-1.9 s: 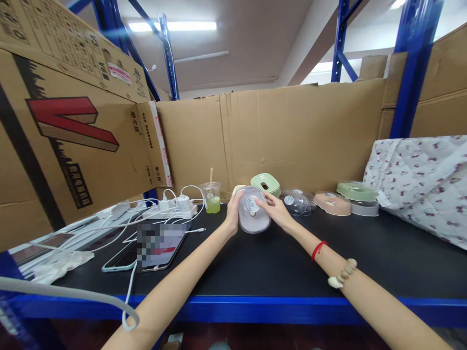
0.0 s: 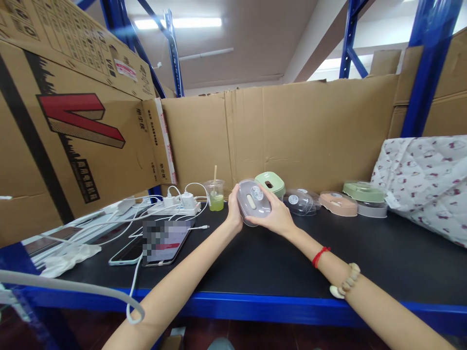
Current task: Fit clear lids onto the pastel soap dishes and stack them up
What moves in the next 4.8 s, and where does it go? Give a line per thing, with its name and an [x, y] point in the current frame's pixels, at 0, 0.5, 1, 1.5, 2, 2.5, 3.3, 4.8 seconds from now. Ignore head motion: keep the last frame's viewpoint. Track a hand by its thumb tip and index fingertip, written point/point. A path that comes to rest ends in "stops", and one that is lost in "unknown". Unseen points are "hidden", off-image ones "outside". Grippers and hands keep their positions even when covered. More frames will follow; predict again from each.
lilac soap dish with clear lid: [253, 200] [251, 200] [248, 195] [249, 196] [247, 194] [289, 161] hidden [337, 193]
cream soap dish tray: hidden hidden hidden hidden hidden [249, 190] [249, 190] [255, 209]
right hand: [247, 219]/[254, 186] [249, 207]/[259, 184] [246, 212]/[255, 191] [246, 214]/[254, 194] [247, 211]/[256, 190] [283, 182]/[295, 160] unknown

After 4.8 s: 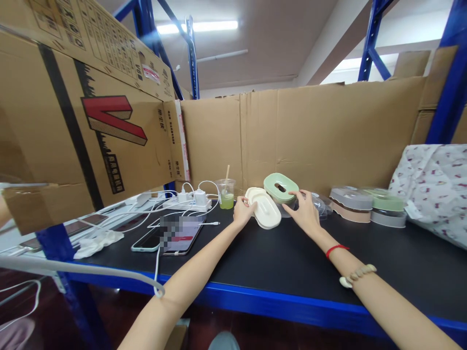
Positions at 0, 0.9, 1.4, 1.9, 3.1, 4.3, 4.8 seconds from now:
green soap dish: [281, 188] [272, 188] [262, 194] [263, 199] [261, 197] [269, 196] [270, 195]
cream soap dish tray: [265, 210] [264, 213] [263, 216] [263, 221] hidden hidden hidden
right hand: [284, 204]/[287, 196] [270, 205]/[280, 198] [263, 215]/[271, 203] [260, 220]/[263, 202] [263, 219]/[262, 200] [271, 199]/[275, 192] [274, 196]/[274, 194]

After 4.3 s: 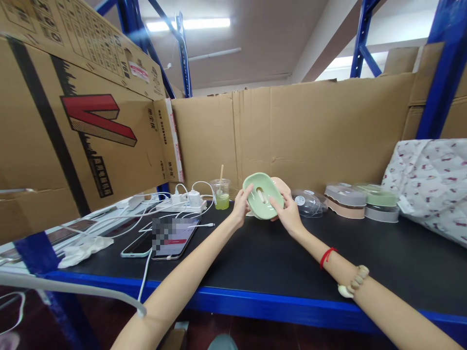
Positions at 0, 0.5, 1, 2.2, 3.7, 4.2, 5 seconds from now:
green soap dish: [263, 195] [263, 194] [270, 210] [278, 201] [269, 205] [263, 199] [280, 178]
clear plastic lid: [308, 201] [308, 201] [308, 201] [308, 201] [303, 177] [266, 194] [276, 178]
right hand: [265, 198]/[269, 191] [268, 195]/[268, 193] [268, 196]/[271, 192] [291, 180]/[288, 188] [296, 187]/[306, 175] [264, 205]/[269, 189] [277, 193]/[286, 174]

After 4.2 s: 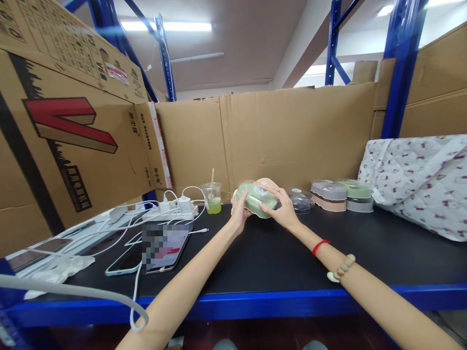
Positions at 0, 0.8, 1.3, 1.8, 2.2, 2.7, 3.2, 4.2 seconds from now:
green soap dish: [256, 200] [271, 179] [363, 178] [359, 178] stops
clear plastic lid: [259, 195] [269, 179] [364, 174] [359, 174] stops
pink soap dish: [269, 185] [269, 185] [269, 185] [269, 185] [269, 185] [268, 190] [272, 191] [252, 197]
cream soap dish tray: [242, 195] [242, 195] [242, 195] [242, 195] [242, 195] [243, 195] [244, 199] [249, 215]
right hand: [258, 206]/[261, 190] [269, 193]/[276, 175] [359, 175]/[379, 176] [361, 189]/[364, 184] [339, 191]/[337, 187] [262, 206]/[266, 191] [269, 205]/[268, 196] [253, 200]/[254, 198]

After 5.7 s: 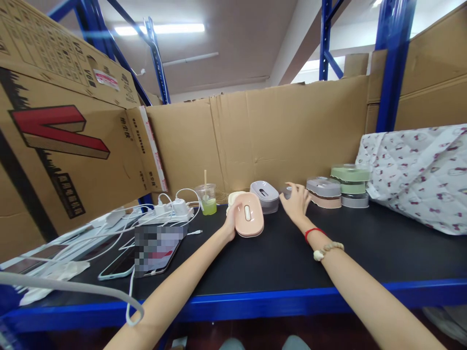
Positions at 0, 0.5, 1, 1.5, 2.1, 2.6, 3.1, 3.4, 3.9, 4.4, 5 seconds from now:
pink soap dish: [248, 215] [255, 222] [255, 222] [250, 216] [239, 203] stops
clear plastic lid: [290, 194] [290, 196] [289, 196] [291, 179] [235, 190] [228, 199] [233, 198] stops
left hand: [242, 204]/[247, 203] [246, 206]/[256, 205] [246, 206]/[256, 205] [241, 201]/[250, 199] [224, 193]/[236, 190] [225, 191]/[236, 190] stops
right hand: [282, 194]/[284, 185] [286, 199]/[291, 192] [286, 198]/[293, 191] [290, 183]/[305, 179] [246, 196]/[254, 184] [240, 206]/[246, 190] [239, 209]/[244, 191] [238, 211]/[243, 191] [239, 209]/[242, 192] [239, 210]/[242, 192] [250, 194]/[253, 190]

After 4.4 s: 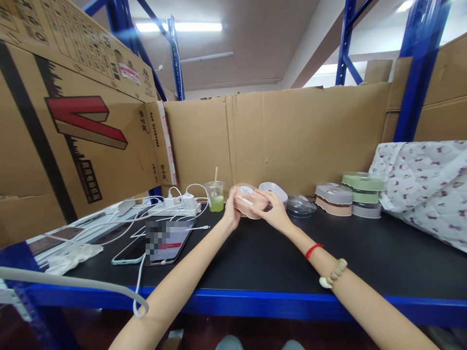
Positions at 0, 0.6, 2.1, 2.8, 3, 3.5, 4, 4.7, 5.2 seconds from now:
pink soap dish: [250, 201] [250, 200] [333, 183] [329, 182] [327, 182] [332, 183] [331, 182] [338, 183] [338, 183]
clear plastic lid: [250, 196] [249, 196] [333, 178] [329, 177] [327, 178] [334, 178] [333, 177] [338, 177] [338, 177]
cream soap dish tray: [247, 197] [247, 197] [247, 197] [247, 197] [247, 197] [247, 197] [247, 197] [248, 206] [257, 216]
left hand: [237, 189]/[244, 189] [237, 188]/[246, 188] [236, 196]/[246, 194] [240, 198]/[249, 197] [240, 198]/[249, 198] [242, 199]/[252, 199] [247, 207]/[250, 203] [242, 210]/[235, 203] [250, 218]/[252, 211]
right hand: [249, 209]/[252, 192] [261, 194]/[262, 191] [323, 191]/[330, 185] [332, 188]/[335, 178] [330, 189]/[334, 179] [331, 188]/[334, 179] [323, 191]/[334, 176] [278, 211]/[270, 202] [275, 207]/[270, 205]

